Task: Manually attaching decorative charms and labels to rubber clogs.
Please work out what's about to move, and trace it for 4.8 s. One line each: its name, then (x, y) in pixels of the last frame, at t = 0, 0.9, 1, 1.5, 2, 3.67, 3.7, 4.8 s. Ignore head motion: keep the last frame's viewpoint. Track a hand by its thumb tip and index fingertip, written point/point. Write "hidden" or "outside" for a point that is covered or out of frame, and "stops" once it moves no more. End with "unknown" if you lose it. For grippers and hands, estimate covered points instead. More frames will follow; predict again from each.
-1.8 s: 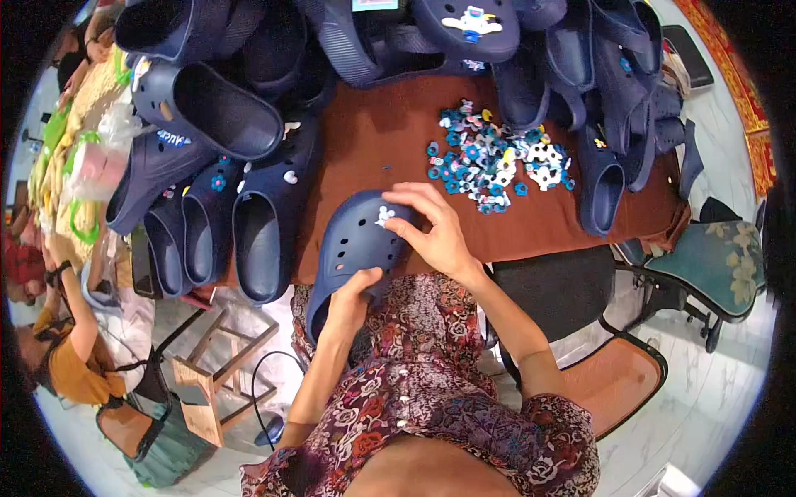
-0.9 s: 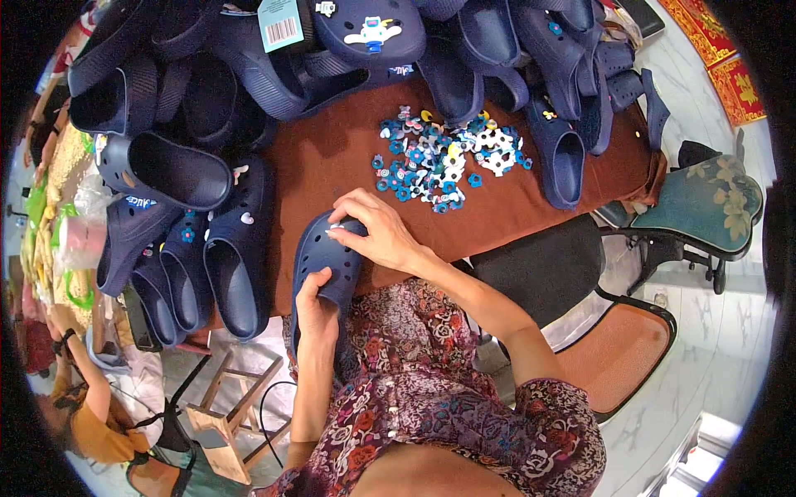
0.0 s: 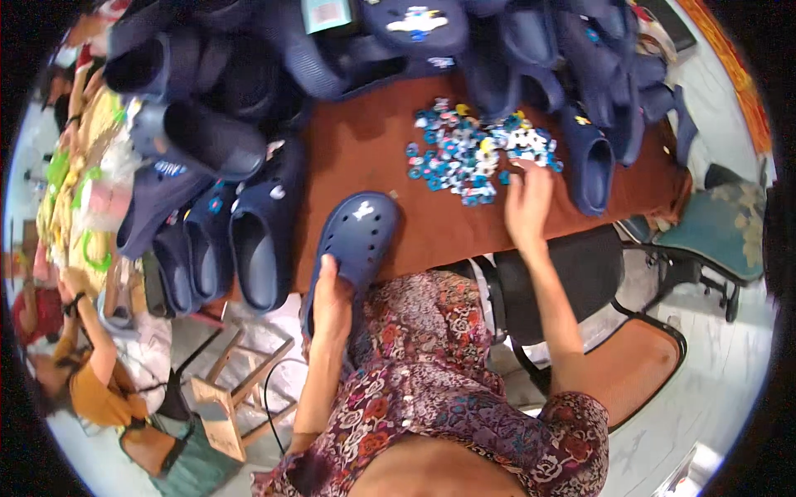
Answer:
navy rubber clog: (351, 255) (343, 252) (344, 251) (343, 255) (349, 257) (351, 237) (350, 237) (357, 253)
small white charm: (363, 210) (361, 201) (363, 201) (374, 205) (387, 210) (361, 198) (361, 197) (406, 219)
white and blue character charm: hidden (448, 203) (411, 223) (389, 243) (396, 248) (370, 233) (368, 233) (403, 255)
left hand: (324, 256)/(347, 245) (358, 266)/(359, 250) (363, 266)/(363, 245) (384, 276)/(368, 251) (389, 281)/(377, 260) (332, 257)/(344, 251) (330, 256)/(343, 251) (376, 275)/(374, 257)
right hand: (516, 177)/(520, 164) (452, 210)/(451, 192) (416, 227)/(412, 210) (394, 243)/(394, 233) (400, 246)/(405, 236) (485, 187)/(489, 175) (504, 180)/(508, 166) (530, 166)/(524, 158)

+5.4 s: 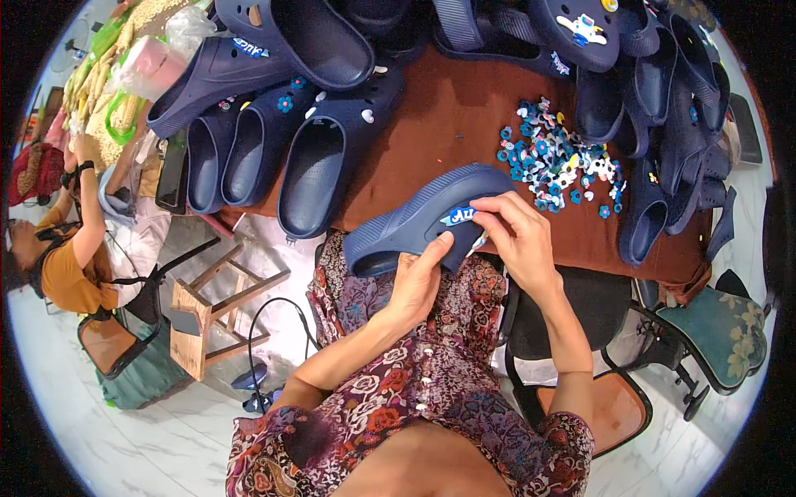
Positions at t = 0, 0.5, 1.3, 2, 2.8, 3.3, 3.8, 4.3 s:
navy rubber clog: (429, 220) (431, 224) (415, 241) (415, 244) (421, 216) (419, 220) (418, 218) (427, 220)
white and blue character charm: (479, 242) hidden hidden hidden (459, 242) (464, 246) (466, 241) (459, 249)
blue Alice label charm: (459, 216) (459, 232) (453, 257) (455, 255) (435, 207) (442, 207) (442, 203) (435, 209)
left hand: (446, 235)/(445, 214) (459, 246)/(451, 219) (460, 261)/(455, 242) (461, 264)/(459, 249) (427, 212)/(430, 199) (416, 204)/(437, 203) (417, 202)/(439, 199) (427, 212)/(433, 204)
right hand: (481, 216)/(480, 206) (480, 229)/(479, 220) (472, 255)/(476, 248) (472, 249)/(481, 252) (516, 216)/(521, 207) (465, 215)/(471, 190) (468, 208)/(473, 193) (514, 210)/(515, 199)

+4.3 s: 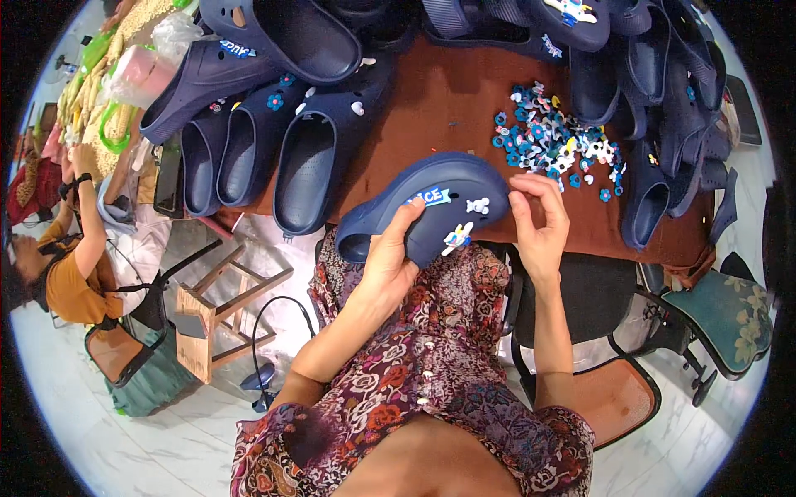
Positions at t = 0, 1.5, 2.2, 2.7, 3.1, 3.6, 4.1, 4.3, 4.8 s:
navy rubber clog: (423, 209) (515, 163) (696, 194) (691, 20) outside stops
small white charm: (478, 205) (525, 130) (719, 153) hidden hidden hidden hidden hidden hidden
white and blue character charm: (458, 237) (519, 186) (713, 189) hidden hidden hidden hidden hidden hidden
blue Alice label charm: (430, 198) (473, 139) (688, 154) hidden hidden hidden hidden hidden hidden
left hand: (422, 200)/(429, 192) (464, 163)/(494, 160) (472, 184)/(483, 177) (476, 190)/(487, 183) (477, 193)/(488, 188) (478, 193)/(491, 190) (548, 235)/(565, 233) (565, 238)/(582, 236) (569, 239)/(583, 237)
right hand: (512, 195)/(513, 183) (447, 241)/(467, 220) (655, 245)/(662, 238) (710, 87)/(687, 74) (693, 28)/(665, 24) (687, 46)/(664, 39) (710, 163)/(706, 155) (701, 206)/(701, 205) (693, 191)/(684, 193)

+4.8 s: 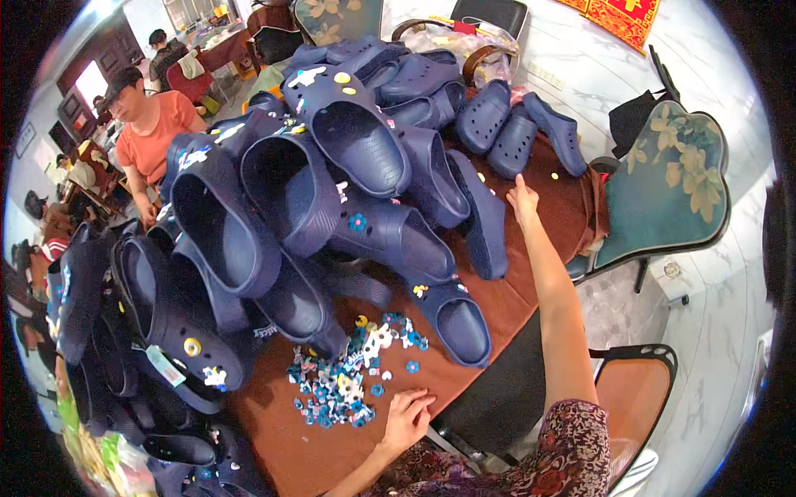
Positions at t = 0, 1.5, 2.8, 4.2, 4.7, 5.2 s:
plain navy rubber clog: (514, 142) (537, 247) (296, 459) outside outside outside
navy rubber clog: (556, 132) (556, 132) (578, 186) (313, 462) (287, 461) (287, 461)
left hand: (425, 408)/(433, 399) (441, 371)/(439, 353) (305, 493)/(277, 464) outside/(260, 492) outside/(253, 495) outside/(322, 478)
right hand: (517, 173)/(515, 181) (556, 287)/(543, 279) (559, 207)/(570, 200) (384, 492)/(373, 496) (346, 479)/(331, 470) (404, 449)/(396, 435)

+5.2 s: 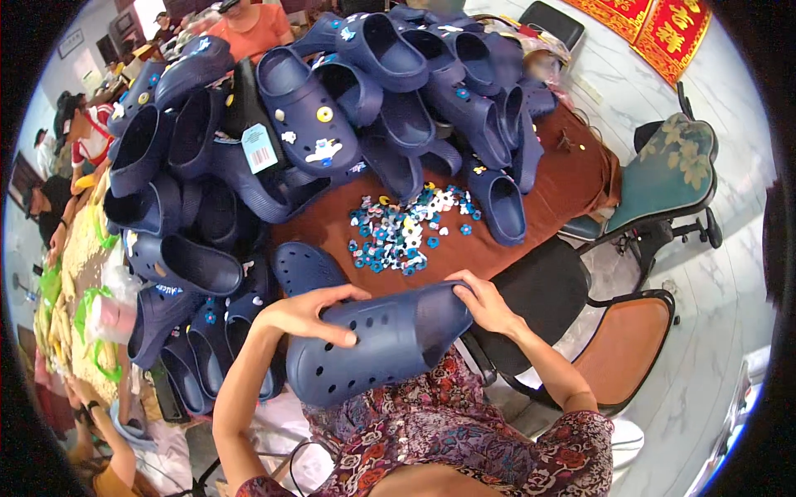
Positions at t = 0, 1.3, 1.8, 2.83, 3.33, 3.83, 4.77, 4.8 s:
plain navy rubber clog: (377, 342) (477, 220) (557, 201) (547, 193) stops
navy rubber clog: (311, 276) (311, 276) (311, 276) (316, 294) (315, 295) (313, 299) (312, 315) (315, 314)
left hand: (353, 346)/(372, 301) (314, 337)/(315, 326) (326, 344)/(332, 332) (351, 343)/(351, 331) (378, 350)/(363, 326) (365, 360)/(356, 337) (340, 336)/(332, 315) (337, 327)/(332, 310)
right hand: (455, 290)/(449, 278) (496, 284)/(495, 278) (552, 263)/(556, 260) (482, 229)/(485, 213) (424, 210)/(435, 191) (453, 222)/(446, 212) (445, 223)/(444, 215) (446, 221)/(445, 213)

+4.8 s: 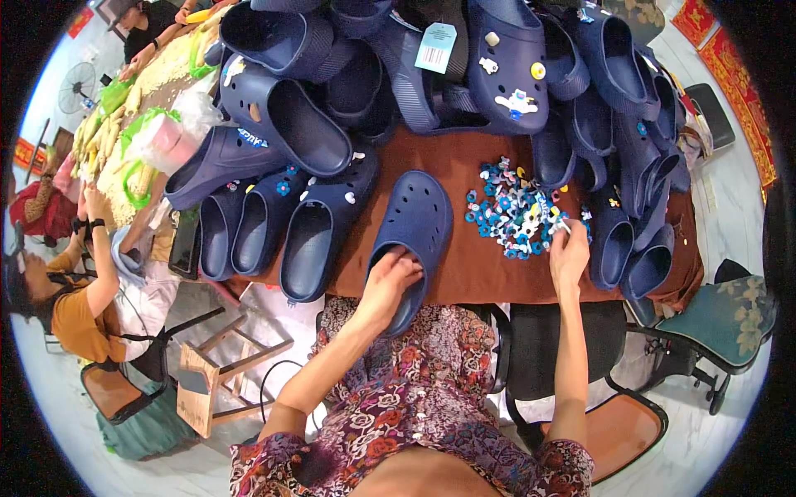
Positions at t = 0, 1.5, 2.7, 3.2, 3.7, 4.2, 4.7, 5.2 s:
navy rubber clog: (410, 246) (402, 260) (405, 260) (406, 260) (403, 263) stops
white long-eared character charm: (560, 224) (433, 223) (437, 223) (437, 219) (427, 219) stops
left hand: (414, 268)/(416, 247) (416, 237)/(427, 225) (410, 237)/(424, 226) (404, 236)/(421, 225) (397, 243)/(419, 232) (388, 243)/(407, 235) (388, 252)/(403, 242) (399, 271)/(411, 259)
right hand: (564, 229)/(567, 221) (439, 224)/(440, 219) (442, 224)/(447, 203) (443, 222)/(456, 195) (426, 220)/(442, 202) (457, 231)/(465, 213) (509, 260)/(519, 250) (507, 252)/(507, 248)

